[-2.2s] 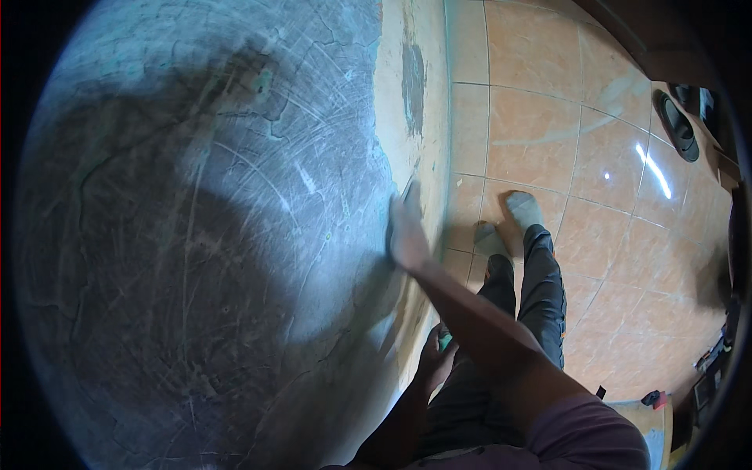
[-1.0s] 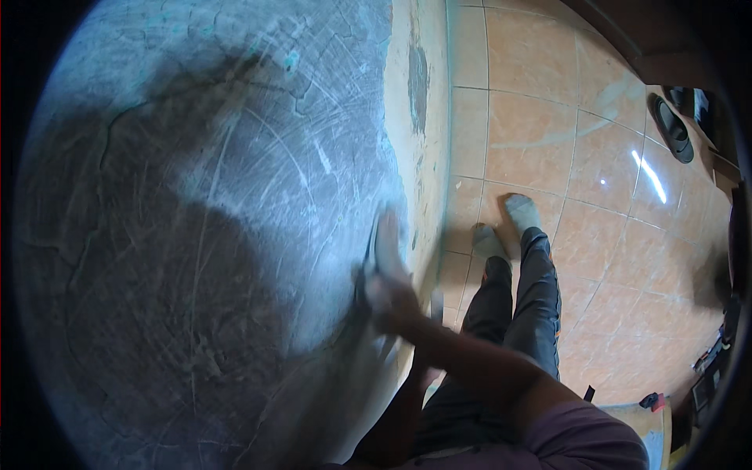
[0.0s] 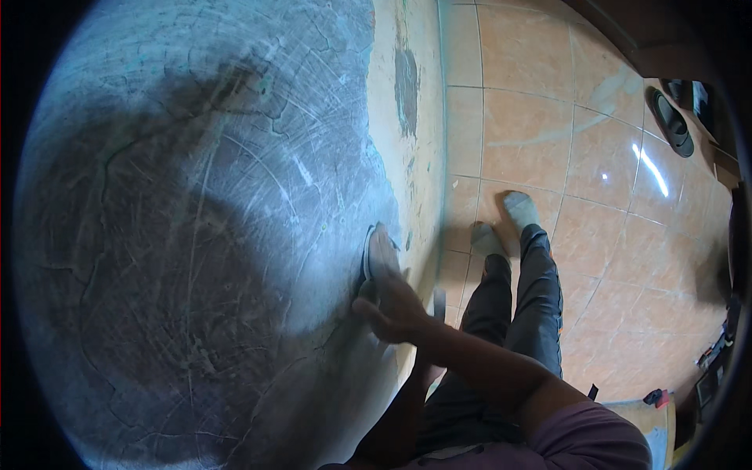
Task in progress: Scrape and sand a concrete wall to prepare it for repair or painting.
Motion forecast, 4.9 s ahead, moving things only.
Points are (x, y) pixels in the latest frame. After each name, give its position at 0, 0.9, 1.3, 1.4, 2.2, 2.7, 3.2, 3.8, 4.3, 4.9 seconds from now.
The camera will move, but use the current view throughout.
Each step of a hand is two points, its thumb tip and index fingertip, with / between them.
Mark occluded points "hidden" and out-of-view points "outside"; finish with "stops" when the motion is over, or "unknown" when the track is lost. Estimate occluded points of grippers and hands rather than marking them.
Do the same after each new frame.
green-handled metal scraper: (439, 313) (460, 334) (461, 304) (446, 302) (461, 286) (424, 345) outside outside outside outside
folded sandpaper sheet: (371, 256) (417, 192) (400, 263) (379, 241) (371, 224) (292, 368) outside hidden hidden hidden
left hand: (441, 360)/(439, 339) (476, 329)/(461, 314) (477, 320)/(466, 312) (455, 351)/(451, 328) (470, 340)/(465, 311) (443, 376)/(442, 357) outside unknown
right hand: (354, 300)/(376, 236) (386, 234)/(426, 180) (378, 305)/(409, 241) (357, 265)/(390, 216) (364, 230)/(386, 176) (329, 364)/(269, 332) outside outside unknown

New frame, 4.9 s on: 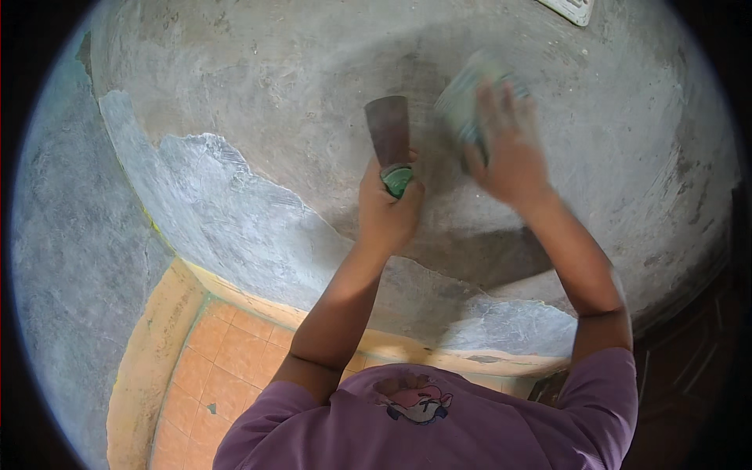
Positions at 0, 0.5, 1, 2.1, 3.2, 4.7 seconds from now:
green-handled metal scraper: (392, 153) (416, 179) (381, 143) outside outside outside
folded sandpaper sheet: (479, 108) (476, 128) (478, 38) outside outside outside
left hand: (409, 181)/(408, 158) (414, 216)/(424, 180) (379, 181)/(393, 150) outside (199, 21)/outside (200, 3)/outside
right hand: (474, 144)/(480, 91) (483, 173)/(463, 124) (473, 70)/(477, 21) outside (242, 12)/outside (244, 11)/outside

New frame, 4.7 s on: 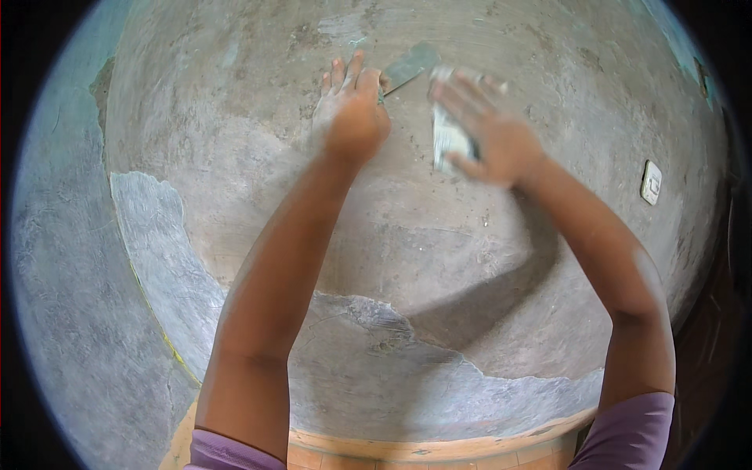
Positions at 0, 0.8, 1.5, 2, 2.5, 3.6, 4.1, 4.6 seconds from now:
green-handled metal scraper: (394, 89) (407, 97) (409, 83) (431, 89) (420, 91) stops
folded sandpaper sheet: (458, 120) (513, 113) (528, 110) (539, 109) (534, 93) (481, 105) (499, 76) (471, 105)
left hand: (367, 97)/(376, 76) (386, 96)/(386, 84) (397, 100)/(395, 88) (404, 96)/(400, 84) (393, 99)/(391, 85) stops
right hand: (451, 149)/(439, 88) (508, 137)/(513, 81) unknown

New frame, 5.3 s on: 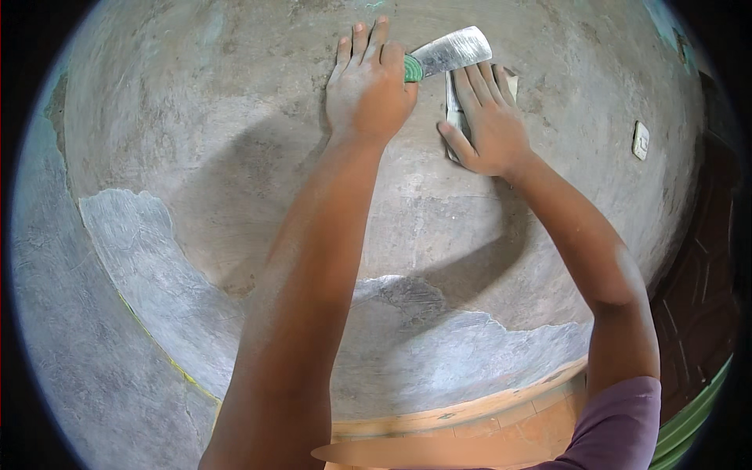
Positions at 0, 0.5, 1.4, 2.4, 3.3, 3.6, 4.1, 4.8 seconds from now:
green-handled metal scraper: (430, 60) (416, 73) (347, 53) (353, 47) (355, 50) (345, 55) (352, 52) (342, 49)
folded sandpaper sheet: (476, 108) (461, 114) (447, 79) (453, 91) (506, 60) (424, 148) (510, 79) (550, 50)
left hand: (408, 71)/(396, 52) (428, 96)/(395, 38) (345, 65)/(321, 29) (349, 56)/(328, 27) (349, 54)/(329, 27) (341, 59)/(320, 32) (341, 58)/(320, 30) (336, 58)/(313, 29)
right hand: (448, 107)/(465, 56) (448, 108)/(447, 66) (445, 66)/(459, 20) (433, 109)/(471, 53) (472, 76)/(516, 32) (422, 169)/(424, 97) (483, 76)/(543, 62) (518, 32)/(565, 47)

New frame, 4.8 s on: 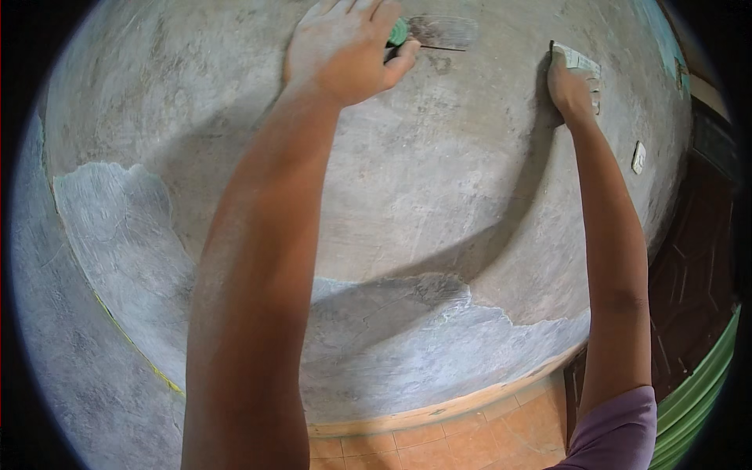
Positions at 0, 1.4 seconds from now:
green-handled metal scraper: (423, 32) (344, 34)
folded sandpaper sheet: (577, 73) (486, 89)
left hand: (414, 39)/(393, 2) (378, 21)/outside
right hand: (556, 52)/(587, 71) (472, 117)/(483, 55)

